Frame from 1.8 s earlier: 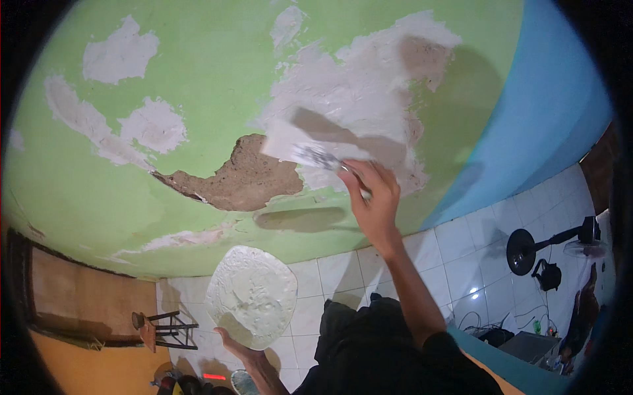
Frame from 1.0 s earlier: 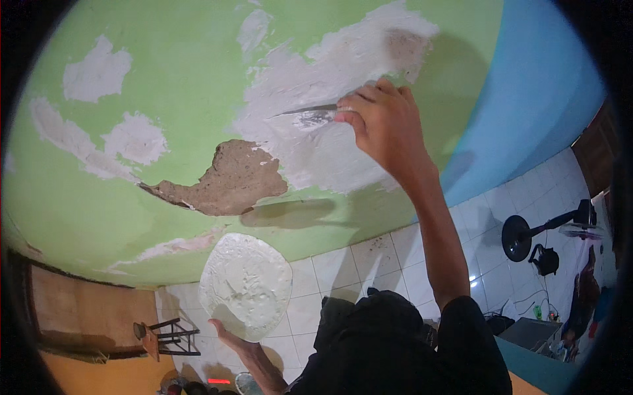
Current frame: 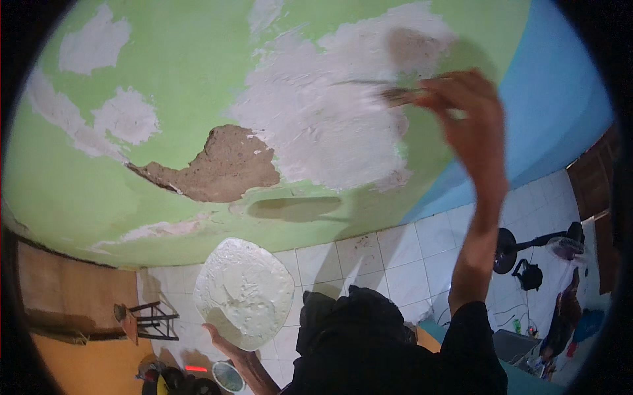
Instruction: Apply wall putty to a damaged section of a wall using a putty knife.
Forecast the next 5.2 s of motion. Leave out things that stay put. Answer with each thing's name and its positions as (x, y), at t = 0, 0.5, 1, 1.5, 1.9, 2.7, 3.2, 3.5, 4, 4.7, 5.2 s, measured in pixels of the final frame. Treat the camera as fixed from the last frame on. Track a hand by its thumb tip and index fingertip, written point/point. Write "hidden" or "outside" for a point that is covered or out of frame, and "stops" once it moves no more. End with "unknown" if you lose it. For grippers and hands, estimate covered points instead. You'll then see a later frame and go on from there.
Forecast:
putty knife with wooden handle: (394, 96) (409, 83) (358, 87) (298, 113) (339, 113) (287, 117) (352, 115) (349, 92) (318, 108) (381, 114) (349, 98)
right hand: (426, 98)/(427, 94) (438, 94)/(437, 84) (389, 96)/(387, 94) (334, 113)/(333, 109) (363, 119)/(364, 114) (325, 117)/(331, 110) (382, 124)/(387, 116) (380, 109)/(385, 102) (357, 127)/(365, 121) (401, 134)/(403, 131) (389, 103)/(389, 102)

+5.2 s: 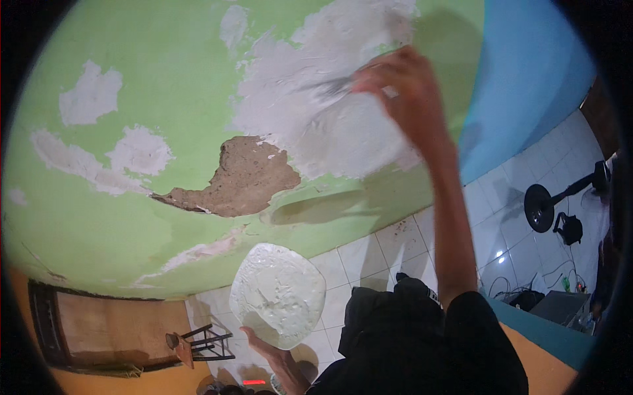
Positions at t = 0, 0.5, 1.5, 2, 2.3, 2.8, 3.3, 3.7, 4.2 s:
putty knife with wooden handle: (334, 87) (361, 71) (327, 150) (369, 88) (324, 109) (306, 116) (306, 90) (316, 97) (329, 98)
left hand: (240, 326)/(254, 308) (242, 332)/(255, 313) (247, 336)/(260, 322) (250, 336)/(264, 318) (250, 333)/(262, 315) (255, 338)/(264, 320) stops
right hand: (375, 82)/(374, 81) (394, 95)/(393, 93) (351, 151)/(353, 139) (399, 85)/(391, 77) (348, 100)/(350, 98) (326, 103)/(332, 103) (326, 83)/(332, 79) (333, 84)/(336, 79) (350, 86)/(349, 83)

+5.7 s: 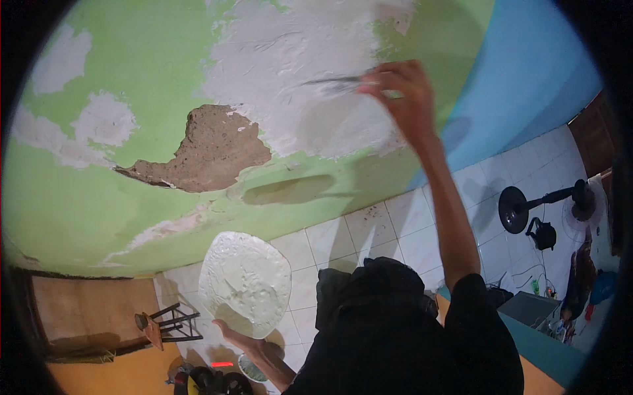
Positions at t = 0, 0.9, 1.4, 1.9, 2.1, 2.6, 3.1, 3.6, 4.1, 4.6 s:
putty knife with wooden handle: (341, 86) (314, 129) (359, 97) (377, 92) (329, 133) (334, 121) (291, 119) (278, 112) (298, 111) (384, 81)
white square plate of wall putty: (245, 284) (246, 286) (246, 289) (248, 281) (252, 277) (253, 277) (257, 272) (254, 276) (256, 270) (263, 265)
left hand: (213, 318)/(224, 300) (213, 319)/(224, 301) (212, 321)/(224, 303) (210, 311)/(223, 293) (212, 305)/(225, 288) (213, 305)/(227, 287) (214, 301)/(230, 283) (213, 306)/(228, 287) (213, 297)/(228, 279) (216, 286)/(232, 268)
right hand: (370, 92)/(373, 84) (339, 138)/(345, 130) (376, 120)/(385, 117) (393, 114)/(405, 108) (354, 146)/(364, 139) (356, 136)/(363, 129) (319, 135)/(326, 125) (308, 132)/(317, 123) (327, 129)/(337, 124) (408, 106)/(420, 103)

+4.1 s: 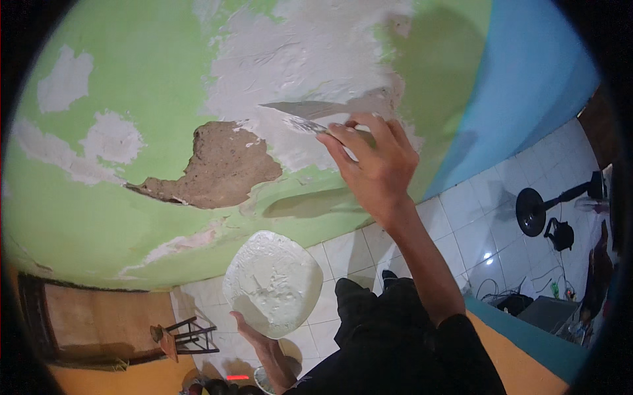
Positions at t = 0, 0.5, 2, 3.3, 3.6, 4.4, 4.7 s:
putty knife with wooden handle: (303, 124) (383, 87) (310, 251) (318, 232) (313, 237) (293, 242) (301, 248)
white square plate of wall putty: (273, 283) (279, 278) (286, 273) (286, 273) (283, 279) (270, 283) (267, 282)
left hand: (230, 312)/(245, 294) (233, 301)/(249, 283) (233, 304)/(252, 282) (236, 313)/(252, 290) (235, 320)/(250, 298) (224, 323)/(245, 300) (230, 328)/(247, 305)
right hand: (333, 140)/(342, 135) (410, 110)/(421, 105) (330, 237)/(337, 225) unknown

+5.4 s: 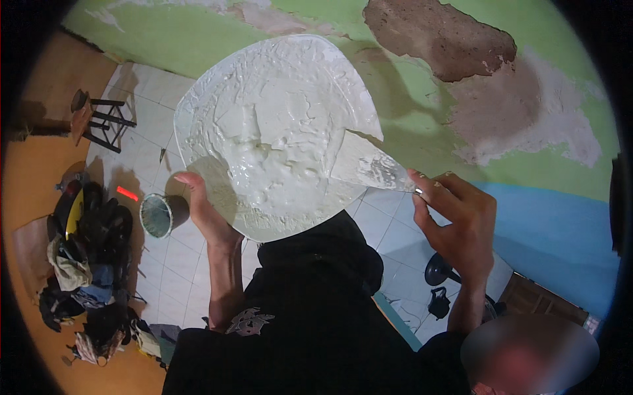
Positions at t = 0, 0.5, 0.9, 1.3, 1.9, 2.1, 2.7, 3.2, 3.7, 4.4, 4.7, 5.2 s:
putty knife with wooden handle: (384, 172) (359, 173) (342, 164) (339, 164) (335, 162) (332, 161) (331, 155) (364, 147) (382, 102) outside outside outside
white square plate of wall putty: (277, 137) (275, 139) (286, 142) (293, 144) (310, 161) (312, 158) (323, 163) (294, 123) (256, 85) (263, 56) (269, 54) (249, 66)
left hand: (179, 176)/(211, 150) (179, 171)/(217, 148) (185, 154)/(233, 139) (194, 148)/(241, 133) (213, 164)/(267, 144) (218, 168)/(272, 145) (227, 163)/(282, 142) (184, 132)/(240, 109) (146, 114)/(201, 83) (157, 107)/(206, 76) (157, 103)/(208, 75) (147, 100)/(193, 76)
right hand: (427, 200)/(417, 175) (392, 206)/(393, 180) (369, 205)/(372, 179) (364, 207)/(368, 183) (362, 208)/(367, 180) (357, 205)/(364, 178) (349, 203)/(361, 175) (370, 211)/(394, 180) (392, 165)/(411, 147) outside/(453, 7) (500, 11)/(487, 17) (534, 23)/(523, 28)

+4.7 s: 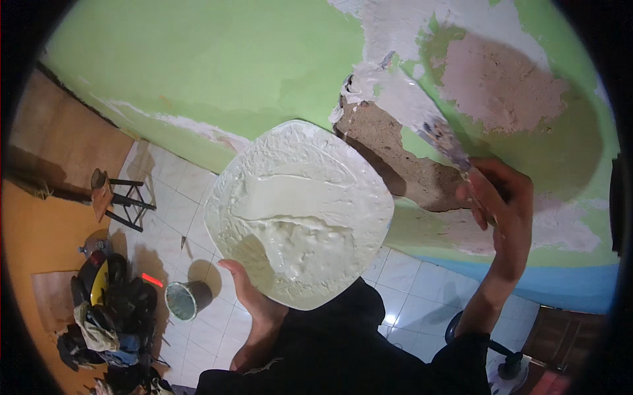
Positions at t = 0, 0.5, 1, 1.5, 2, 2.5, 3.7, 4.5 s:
putty knife with wooden handle: (439, 135) (470, 121) (480, 143) (520, 125) (474, 125) (451, 125) (515, 148) (462, 151)
white square plate of wall putty: (299, 214) (282, 221) (274, 210) (267, 212) (260, 213) (254, 212) stops
left hand: (218, 261)/(250, 228) (205, 254)/(236, 227) (197, 241)/(223, 215) unknown
right hand: (475, 175)/(465, 172) (506, 160)/(497, 158) (512, 172)/(511, 165) (550, 162)/(541, 162) (464, 154)/(448, 153) (442, 154)/(431, 154) (523, 178)/(533, 168) (452, 184)/(452, 175)

